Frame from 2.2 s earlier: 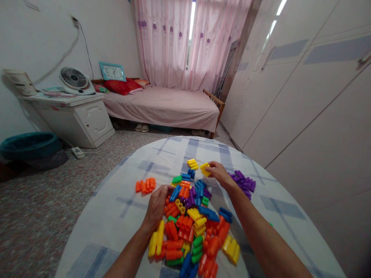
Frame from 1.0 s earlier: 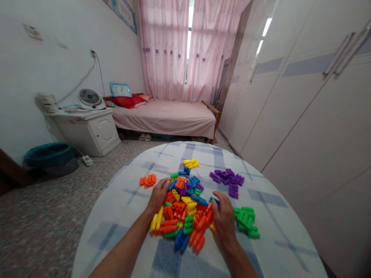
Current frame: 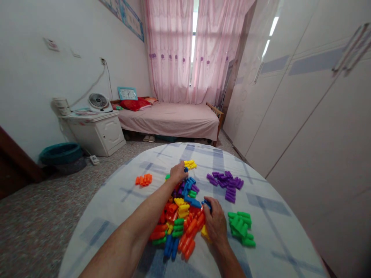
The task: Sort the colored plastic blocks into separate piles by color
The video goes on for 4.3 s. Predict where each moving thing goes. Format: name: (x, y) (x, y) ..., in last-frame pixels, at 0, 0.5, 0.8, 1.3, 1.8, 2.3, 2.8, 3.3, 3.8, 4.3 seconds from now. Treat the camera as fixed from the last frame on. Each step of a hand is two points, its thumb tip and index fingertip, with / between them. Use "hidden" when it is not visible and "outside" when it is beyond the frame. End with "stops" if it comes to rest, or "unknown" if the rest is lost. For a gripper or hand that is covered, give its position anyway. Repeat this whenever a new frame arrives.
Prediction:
blue block: (185, 170) (130, 210) (129, 205) stops
small bunch of orange blocks: (144, 180) (144, 180) (144, 180) (156, 168) stops
blue block: (178, 174) (178, 174) (178, 174) (178, 174) (183, 172) (142, 195) (137, 195) stops
blue block: (166, 186) (166, 186) (166, 186) (166, 186) (166, 186) (166, 186) (166, 186) (168, 183) (131, 186) (135, 190)
left hand: (187, 172)/(185, 165) (138, 211)/(141, 201) (145, 189)/(139, 177) (161, 172)/(156, 166) (183, 177)/(183, 172) (146, 199)/(150, 189) (149, 193)/(149, 185) (167, 185)/(169, 180) (132, 188)/(132, 182) (175, 179)/(175, 175)

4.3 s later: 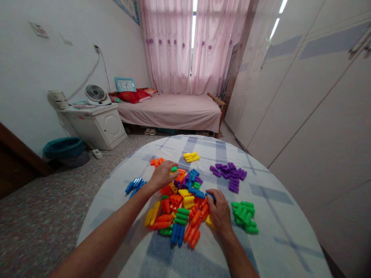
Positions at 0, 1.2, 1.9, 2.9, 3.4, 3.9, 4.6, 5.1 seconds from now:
blue block: (194, 174) (130, 185) (136, 180) stops
blue block: (191, 181) (191, 181) (192, 177) (126, 185) (138, 179) (131, 188) stops
purple block: (199, 181) (199, 181) (199, 181) (199, 181) (199, 181) (199, 181) (215, 173) (214, 170)
left hand: (178, 172)/(178, 167) (135, 182)/(135, 178) (192, 181)/(194, 173) (130, 182)/(129, 176) (143, 175)/(143, 168) (200, 182)/(202, 178) (215, 178)/(215, 175) (188, 165)/(190, 161)

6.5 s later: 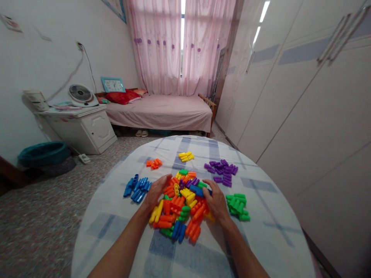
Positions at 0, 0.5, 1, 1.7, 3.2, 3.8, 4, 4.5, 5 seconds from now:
purple block: (194, 182) (195, 178) (218, 175) (218, 179) (218, 179) hidden hidden hidden hidden
purple block: (187, 185) (187, 185) (187, 185) (181, 181) (224, 175) hidden hidden hidden hidden
blue block: (179, 231) (179, 231) (179, 231) (179, 231) (179, 231) (183, 236) (183, 236) (184, 233) (187, 231)
left hand: (168, 177)/(173, 175) (166, 177)/(172, 177) (166, 176)/(172, 177) (167, 177)/(172, 178) (168, 177)/(172, 178) (172, 183)/(175, 181) (165, 190)/(168, 186) (182, 245)/(183, 223) (183, 242)/(188, 228)
right hand: (206, 188)/(202, 182) (193, 182)/(195, 177) (218, 171)/(217, 170) (180, 184)/(183, 177) (208, 194)/(208, 186) (209, 194)/(205, 189) (208, 194)/(205, 188) (208, 195)/(205, 189) (205, 197)/(204, 191)

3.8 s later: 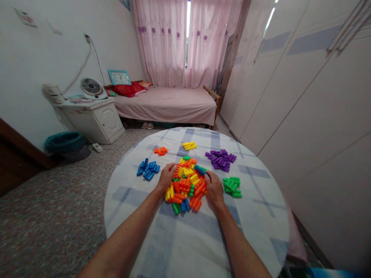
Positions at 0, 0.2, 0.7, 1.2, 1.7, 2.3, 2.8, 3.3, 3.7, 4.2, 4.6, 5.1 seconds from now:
blue block: (185, 205) (185, 205) (186, 203) (188, 202) (186, 203) (191, 170) (193, 163) (135, 175) (140, 177) stops
blue block: (200, 170) (200, 170) (200, 170) (199, 172) (199, 172) (198, 171) (198, 166) (138, 170) (142, 174) stops
blue block: hidden hidden hidden (207, 178) (206, 179) hidden hidden hidden (209, 179) (206, 178) (209, 177) (202, 171)
left hand: (176, 166)/(179, 165) (170, 171)/(173, 169) (184, 210)/(185, 196) (184, 209)/(188, 199) (182, 210)/(187, 201) (192, 173)/(192, 167) (198, 171)/(200, 167) (138, 175)/(137, 169) (144, 176)/(139, 169) (194, 182)/(199, 176) (206, 177)/(205, 177) (201, 174)/(202, 173)
right hand: (207, 176)/(204, 172) (207, 175)/(205, 172) (207, 176)/(204, 172) (204, 178)/(203, 174) (202, 178)/(202, 176) (204, 178)/(201, 174) (205, 178)/(201, 175) (205, 178)/(202, 176) (214, 175)/(210, 172) (215, 175)/(212, 172) (212, 176)/(209, 173) (210, 177)/(207, 174)

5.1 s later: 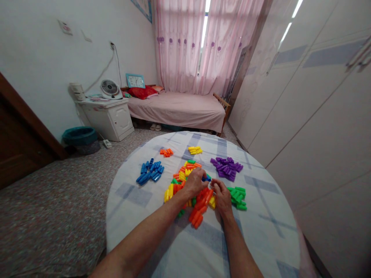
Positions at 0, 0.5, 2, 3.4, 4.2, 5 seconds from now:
blue block: (206, 178) (149, 168) (149, 168) hidden hidden hidden
green block: (206, 176) (206, 176) (210, 175) (235, 196) hidden hidden
pile of purple blocks: (227, 168) (227, 168) (227, 168) (221, 163) (220, 157) (220, 160)
green block: (191, 161) (191, 161) (191, 161) (191, 161) (191, 161) (211, 162)
left hand: (205, 181)/(206, 180) (151, 171)/(151, 170) (175, 170)/(181, 171) stops
right hand: (214, 184)/(211, 181) (214, 185)/(210, 182) (210, 176)/(208, 172) (221, 170)/(228, 156) (211, 164)/(213, 156) (210, 165)/(210, 159)

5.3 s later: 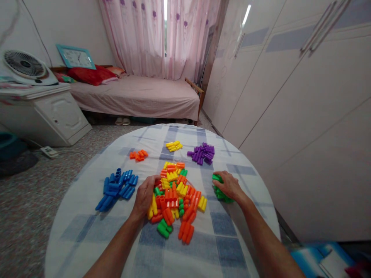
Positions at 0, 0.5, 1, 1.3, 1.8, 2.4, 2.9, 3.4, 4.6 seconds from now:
green block: (184, 173) (182, 173) (213, 166) (225, 179) stops
orange block: (172, 168) (172, 168) (172, 168) (172, 168) (172, 168) (173, 166) (150, 149) hidden (146, 150)
left hand: (156, 178)/(162, 178) (156, 177)/(163, 179) (155, 178)/(162, 179) (155, 178)/(162, 179) (156, 178)/(161, 178) (173, 170)/(174, 165) (152, 150)/(153, 149) (158, 150)/(159, 148) (163, 165)/(165, 161)
right hand: (215, 179)/(214, 175) (186, 176)/(179, 172) (214, 167)/(209, 163) (225, 174)/(222, 172) (199, 176)/(195, 173) (201, 173)/(195, 174) (199, 176)/(195, 175) stops

